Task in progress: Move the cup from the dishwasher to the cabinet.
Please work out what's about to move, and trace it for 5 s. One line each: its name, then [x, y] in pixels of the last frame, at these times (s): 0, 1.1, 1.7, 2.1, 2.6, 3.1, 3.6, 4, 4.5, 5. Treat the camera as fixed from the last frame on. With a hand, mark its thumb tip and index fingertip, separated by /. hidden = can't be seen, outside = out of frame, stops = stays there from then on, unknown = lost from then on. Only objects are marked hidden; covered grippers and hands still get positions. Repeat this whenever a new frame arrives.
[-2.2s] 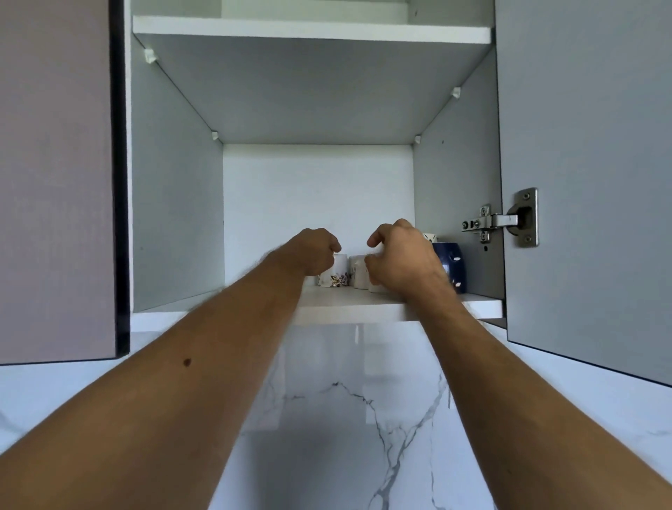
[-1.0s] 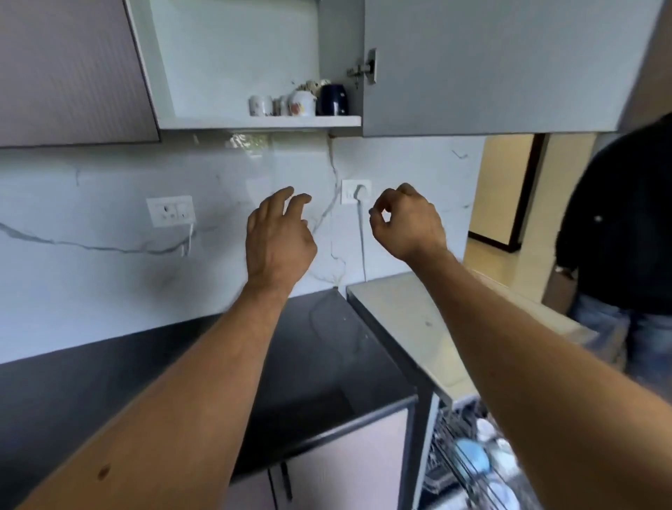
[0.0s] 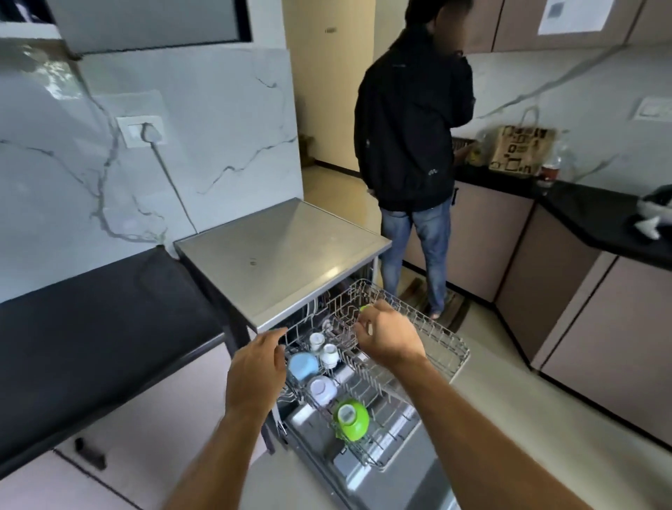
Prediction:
white cup with blue flower print: [317, 341] [317, 341] [317, 341] [319, 339] [330, 330] [334, 316] [264, 262] [50, 165] outside outside
rounded white ribbed cup: [330, 355] [330, 355] [330, 355] [334, 354] [368, 331] [378, 312] [332, 252] [169, 162] outside outside
left hand: [277, 347]/[282, 329] [319, 336]/[318, 323] [324, 347]/[318, 331] [322, 348]/[319, 333] [339, 341]/[334, 324] [351, 328]/[335, 309] [290, 262]/[267, 250] [102, 167]/[60, 151] outside outside
right hand: [353, 322]/[359, 325] [354, 344]/[350, 336] [331, 364]/[327, 344] [330, 364]/[336, 342] [358, 342]/[372, 327] [363, 323]/[382, 305] [316, 268]/[334, 241] [141, 183]/[174, 152] outside outside

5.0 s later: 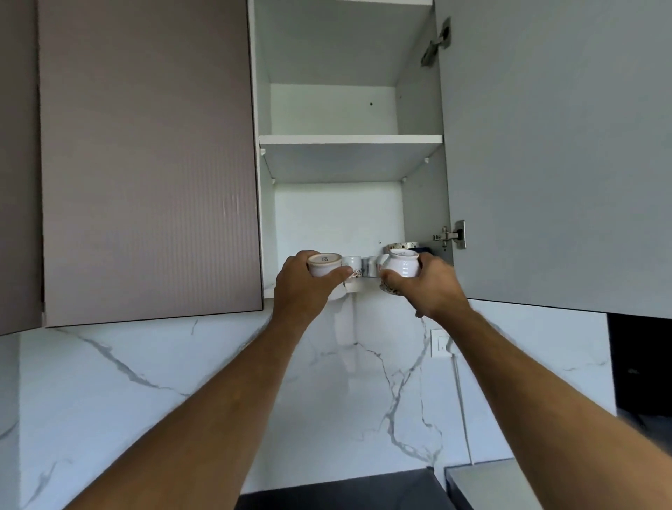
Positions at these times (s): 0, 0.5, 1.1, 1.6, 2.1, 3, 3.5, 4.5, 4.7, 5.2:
white cup with blue flower print: [327, 272] [342, 258] [352, 269] [352, 269] [352, 269] [357, 268] [368, 268] stops
rounded white ribbed cup: [401, 267] [381, 240] [356, 249] hidden hidden hidden hidden hidden hidden hidden
left hand: [350, 268]/[327, 257] [357, 251]/[335, 249] [367, 263]/[353, 270] [367, 266]/[347, 259] [368, 265]/[346, 259] [359, 269]/[345, 261] [344, 271]/[357, 267] [341, 253]/[343, 239] [352, 255]/[344, 236] [409, 333]/[371, 282]
right hand: [383, 272]/[402, 267] [370, 241]/[384, 238] [348, 248]/[360, 246] [347, 258]/[354, 254] [360, 259]/[361, 259] [357, 240]/[363, 242] [364, 243]/[370, 245] [396, 241]/[401, 244] [406, 242]/[411, 242] [494, 317]/[513, 300]

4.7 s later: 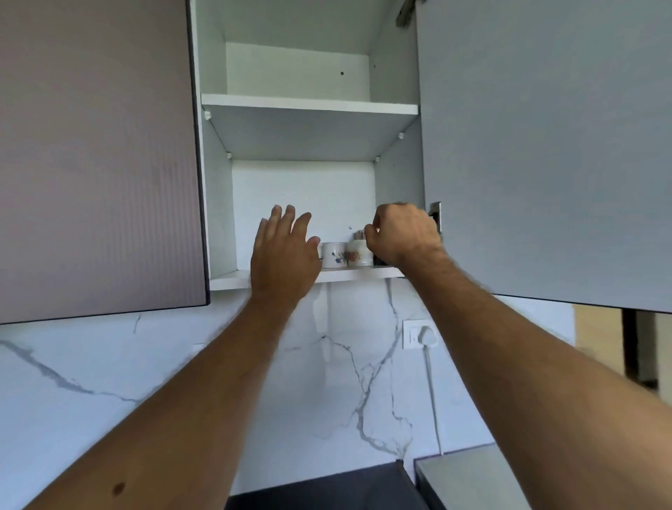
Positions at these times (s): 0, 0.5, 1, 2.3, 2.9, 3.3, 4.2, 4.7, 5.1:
left hand: [311, 239]/[303, 216] [370, 335]/[326, 270] outside outside outside outside outside outside outside
right hand: [374, 224]/[380, 224] [475, 313]/[496, 291] outside unknown

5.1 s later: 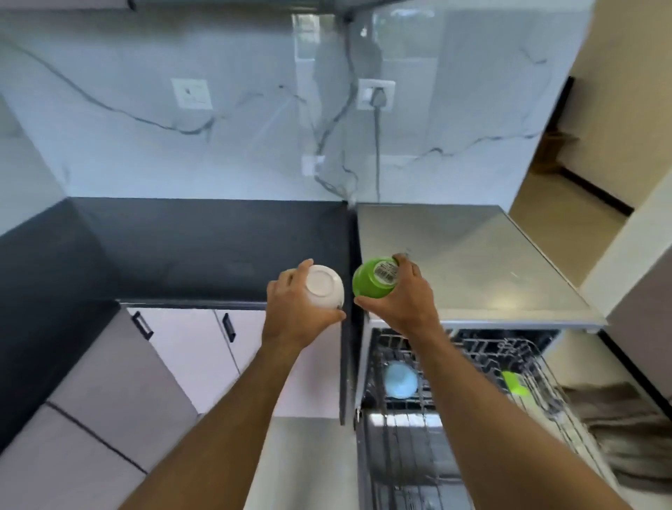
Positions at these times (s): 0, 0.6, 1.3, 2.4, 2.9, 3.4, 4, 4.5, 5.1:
white bowl with red flowers: [321, 288] [156, 184] outside outside outside outside outside outside outside
green bowl with barcode sticker: [376, 279] [216, 169] outside outside outside outside outside outside outside
left hand: [345, 314]/[309, 262] [183, 207]/[143, 156] [176, 3]/outside outside outside outside outside outside outside
right hand: [354, 302]/[395, 259] [195, 192]/[241, 140] outside outside outside outside outside outside outside

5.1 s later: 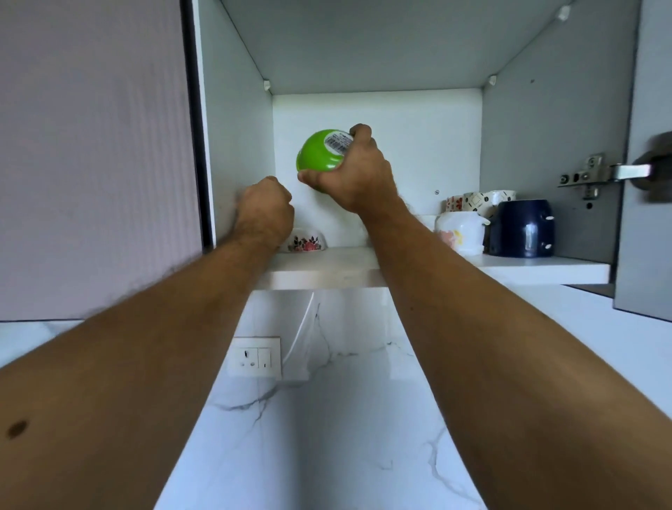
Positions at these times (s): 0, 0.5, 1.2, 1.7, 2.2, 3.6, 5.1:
green bowl with barcode sticker: [326, 158] [310, 246] [297, 246] [300, 250] [299, 248] [292, 251] [292, 251]
left hand: [275, 202]/[279, 191] [271, 208]/[264, 184] [284, 214]/[280, 191] [310, 248]/[297, 204] [290, 215]/[293, 195] [403, 246]/[404, 222] unknown
right hand: [298, 175]/[352, 140] [279, 256]/[318, 245] [300, 250]/[319, 231] [324, 250]/[320, 242] [347, 251]/[340, 249] [538, 318]/[507, 300] unknown

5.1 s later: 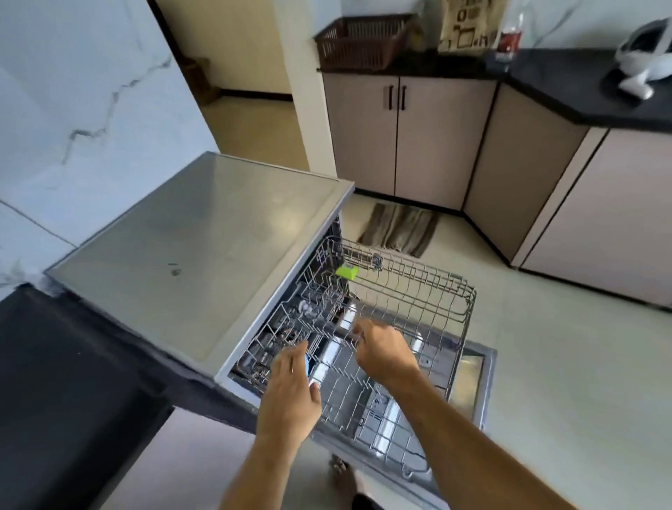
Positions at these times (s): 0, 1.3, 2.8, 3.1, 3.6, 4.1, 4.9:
light blue bowl: [306, 364] [293, 359] outside hidden hidden hidden hidden
left hand: [315, 383]/[301, 339] [303, 380]/[277, 344] unknown
right hand: [364, 334]/[356, 331] [371, 344]/[363, 337] outside unknown

